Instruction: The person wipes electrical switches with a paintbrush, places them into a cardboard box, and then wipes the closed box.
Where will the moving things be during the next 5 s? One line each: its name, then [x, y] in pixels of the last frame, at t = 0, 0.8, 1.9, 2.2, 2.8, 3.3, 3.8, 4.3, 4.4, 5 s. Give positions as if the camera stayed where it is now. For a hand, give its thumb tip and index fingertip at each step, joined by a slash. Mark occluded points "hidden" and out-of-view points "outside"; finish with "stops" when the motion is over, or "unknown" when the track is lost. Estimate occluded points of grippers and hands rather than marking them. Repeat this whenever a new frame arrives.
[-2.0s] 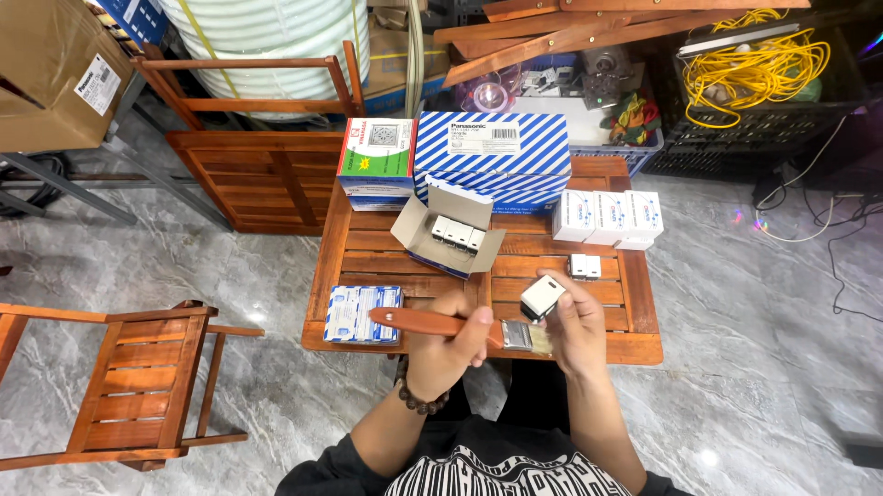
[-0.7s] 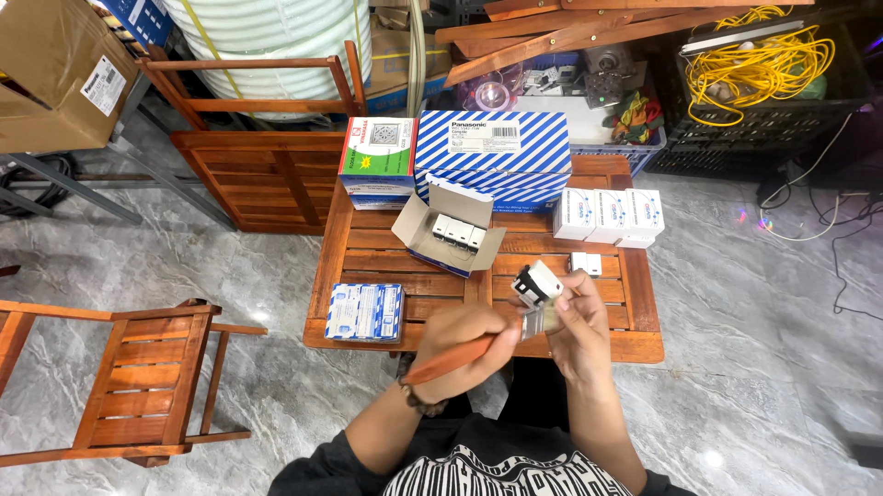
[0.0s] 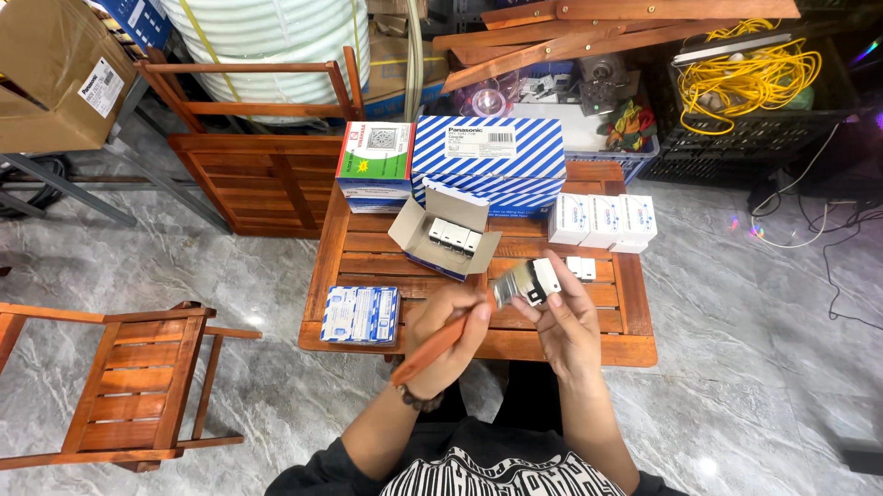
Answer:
paintbrush with orange wooden handle: [461, 328] [458, 318] [457, 335] [451, 326] [456, 324] [468, 346] [496, 348] [460, 334] [482, 350] [432, 299]
white and black electrical switch: [538, 280] [528, 284] [551, 284] [547, 296] [548, 298] [547, 291] [546, 288] [549, 287] [538, 283] [534, 290]
left hand: [488, 300]/[483, 308] [483, 296]/[481, 305] [479, 311]/[479, 319] [482, 312]/[476, 326] [490, 321]/[484, 332] [503, 327]/[490, 345] [530, 328]/[521, 335] [488, 311]/[481, 318] [521, 336]/[509, 334] [459, 285]/[451, 295]
right hand: [553, 296]/[550, 255] [543, 297]/[538, 265] [569, 293]/[570, 287] [576, 297]/[544, 273] [585, 294]/[548, 281] [580, 295]/[535, 291] [577, 294]/[532, 291] [580, 291]/[541, 278] [566, 293]/[532, 288] [563, 295]/[536, 285]

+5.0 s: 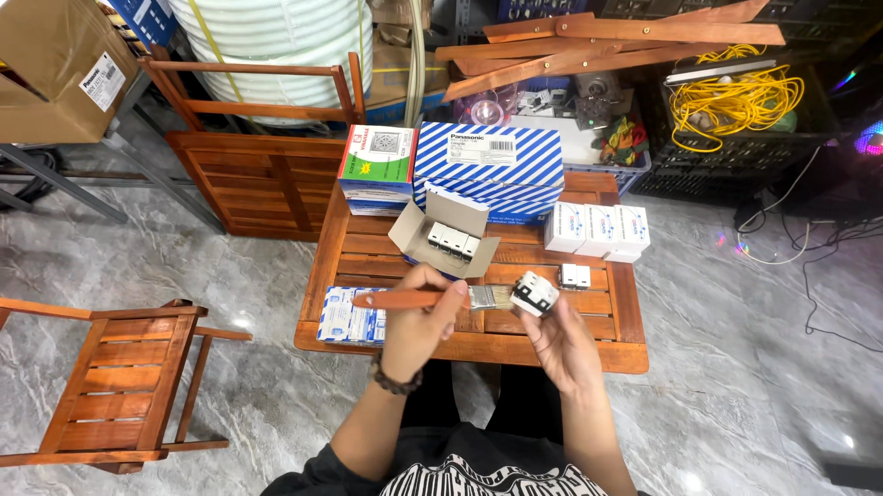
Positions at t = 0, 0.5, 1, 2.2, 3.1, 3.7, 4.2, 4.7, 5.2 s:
paintbrush with orange wooden handle: [436, 298] [446, 280] [450, 303] [480, 314] [469, 328] [468, 330] [463, 336] [487, 342] [475, 336]
white and black electrical switch: [534, 293] [529, 315] [527, 321] [536, 326] [541, 310] [537, 314] [532, 315] [532, 308] [551, 308]
left hand: [463, 285]/[455, 295] [476, 264]/[465, 277] [472, 279]/[464, 301] [502, 304]/[482, 322] [497, 315]/[474, 312] [497, 309]/[480, 338] [493, 317]/[474, 344] [523, 335]/[491, 353] [513, 325]/[485, 340]
right hand: [563, 299]/[536, 288] [530, 322]/[538, 297] [522, 329]/[533, 304] [550, 319]/[534, 306] [562, 311]/[536, 308] [552, 310]/[528, 299] [547, 317]/[521, 301] [553, 315]/[524, 315] [574, 303]/[541, 296]

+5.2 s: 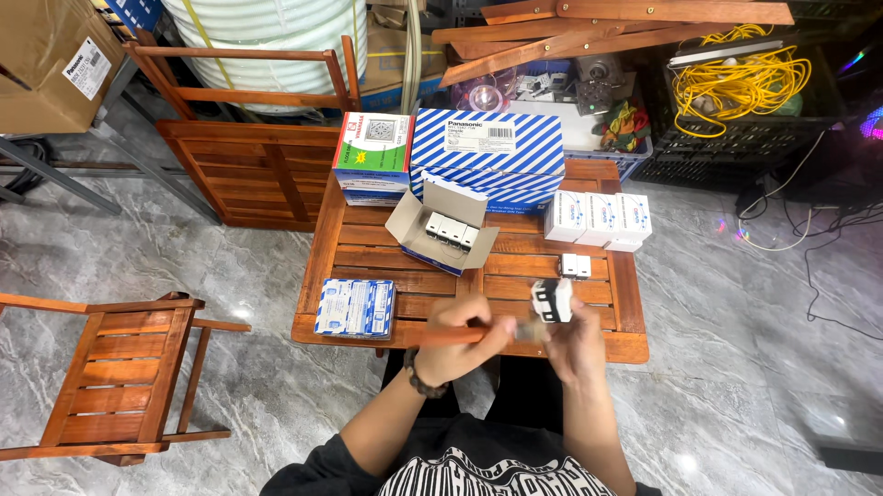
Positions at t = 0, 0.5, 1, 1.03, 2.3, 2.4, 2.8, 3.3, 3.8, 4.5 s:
paintbrush with orange wooden handle: [476, 335] [496, 303] stops
white and black electrical switch: [552, 300] [563, 289] [550, 292] [551, 292] [536, 318] [535, 315] [525, 308] [528, 317] [525, 311] [515, 296]
left hand: [514, 318]/[486, 333] [487, 310]/[504, 291] [480, 319]/[499, 289] [482, 318]/[499, 286] [532, 330]/[535, 290] [532, 328]/[534, 285] [528, 325]/[525, 280] [527, 328]/[526, 291] [527, 326]/[523, 285] [507, 336]/[499, 278]
right hand: [576, 296]/[542, 288] [571, 299]/[570, 264] [537, 319]/[553, 264] [536, 319]/[553, 265] [540, 295]/[531, 276] [555, 311]/[538, 267] [520, 328]/[528, 277] [540, 302]/[529, 285] [514, 326]/[525, 278] [508, 311]/[520, 268]

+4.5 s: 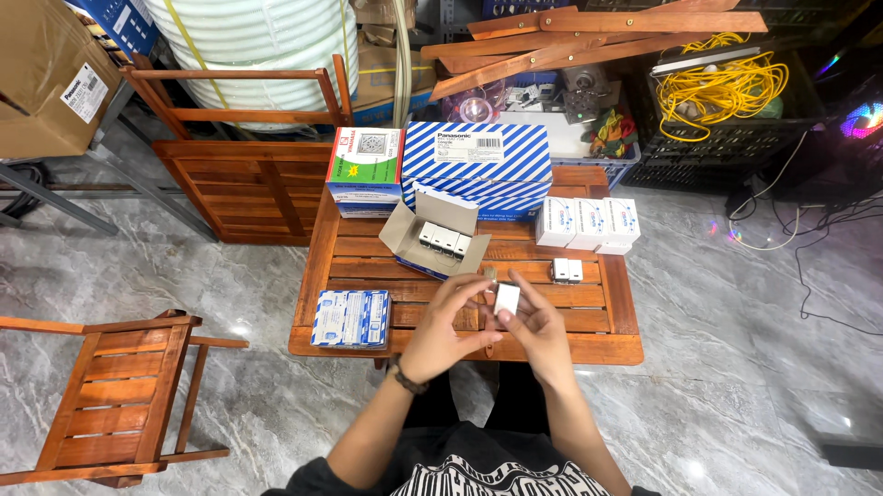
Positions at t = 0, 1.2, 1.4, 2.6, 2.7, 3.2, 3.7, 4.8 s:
paintbrush with orange wooden handle: [490, 314] [490, 314] [490, 314] [505, 319] [496, 319] [418, 341] [458, 334] [446, 319]
white and black electrical switch: [506, 299] [455, 262] stops
white and black electrical switch: [574, 270] [574, 270] [574, 270] [586, 256] [579, 253] [519, 263] [499, 275] [502, 287]
left hand: [500, 339]/[491, 282] [456, 264]/[446, 261] [455, 263]/[446, 262] [509, 345]/[511, 310] [504, 337]/[508, 321] [409, 334]/[413, 345] [479, 318]/[476, 319] [460, 298]/[469, 316]
right hand: [501, 314]/[511, 272] [549, 314]/[547, 291] [555, 318]/[551, 296] [567, 275]/[593, 235] [560, 274]/[586, 231] [501, 285]/[524, 237] [496, 295]/[507, 250] [489, 316]/[501, 262]

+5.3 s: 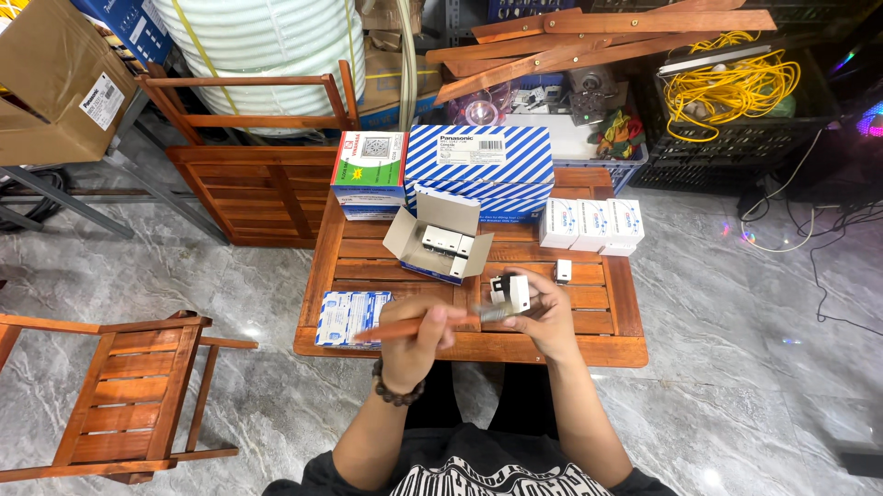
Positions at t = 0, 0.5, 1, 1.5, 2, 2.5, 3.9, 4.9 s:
paintbrush with orange wooden handle: [435, 324] [432, 323] [437, 323] [451, 316] [463, 320] [466, 330] [428, 291] [441, 310]
left hand: [445, 303]/[464, 316] [447, 308]/[458, 325] [458, 309]/[457, 329] [478, 303]/[482, 303] [477, 315]/[491, 318] [470, 319]/[476, 328] [423, 308]/[437, 267] [453, 294]/[461, 315]
right hand: [499, 321]/[510, 266] [501, 326]/[505, 271] [499, 333]/[504, 276] [536, 282]/[517, 261] [538, 288]/[517, 267] [539, 284]/[516, 264] [529, 294]/[509, 270] [528, 299]/[515, 271]

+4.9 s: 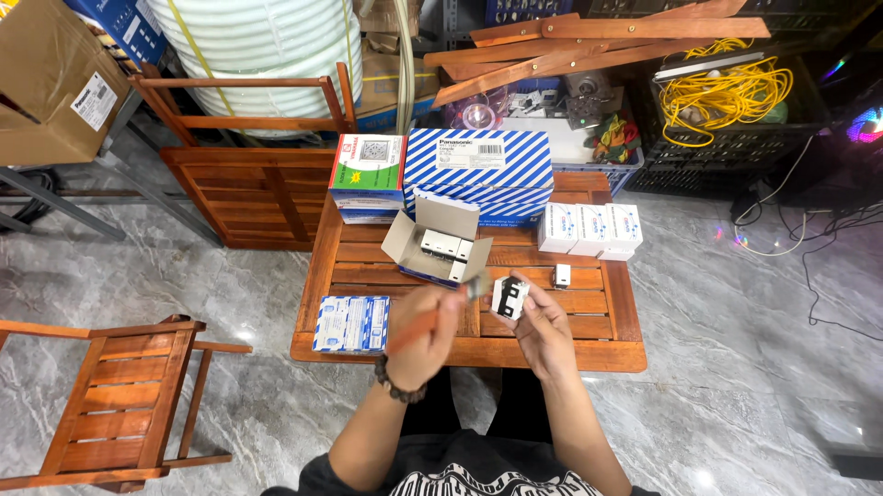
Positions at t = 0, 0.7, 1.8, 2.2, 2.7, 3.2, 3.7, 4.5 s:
paintbrush with orange wooden handle: [439, 314] [457, 328] [468, 358] [462, 355] [426, 316] [439, 316] [427, 292] [463, 369]
white and black electrical switch: [509, 298] [507, 293] [516, 309] [520, 317] [516, 323] [518, 329] [517, 338] [534, 324]
left hand: [452, 298]/[459, 319] [464, 314]/[480, 322] [498, 346]/[495, 348] [490, 334]/[465, 344] [438, 294]/[449, 319] [452, 286]/[461, 320] [441, 268]/[450, 297] [494, 356]/[483, 375]
right hand: [527, 303]/[513, 274] [522, 300]/[514, 269] [526, 314]/[520, 274] [524, 330]/[518, 282] [518, 328]/[519, 301] [508, 339]/[518, 306] [529, 345]/[517, 311] [557, 297]/[517, 303]

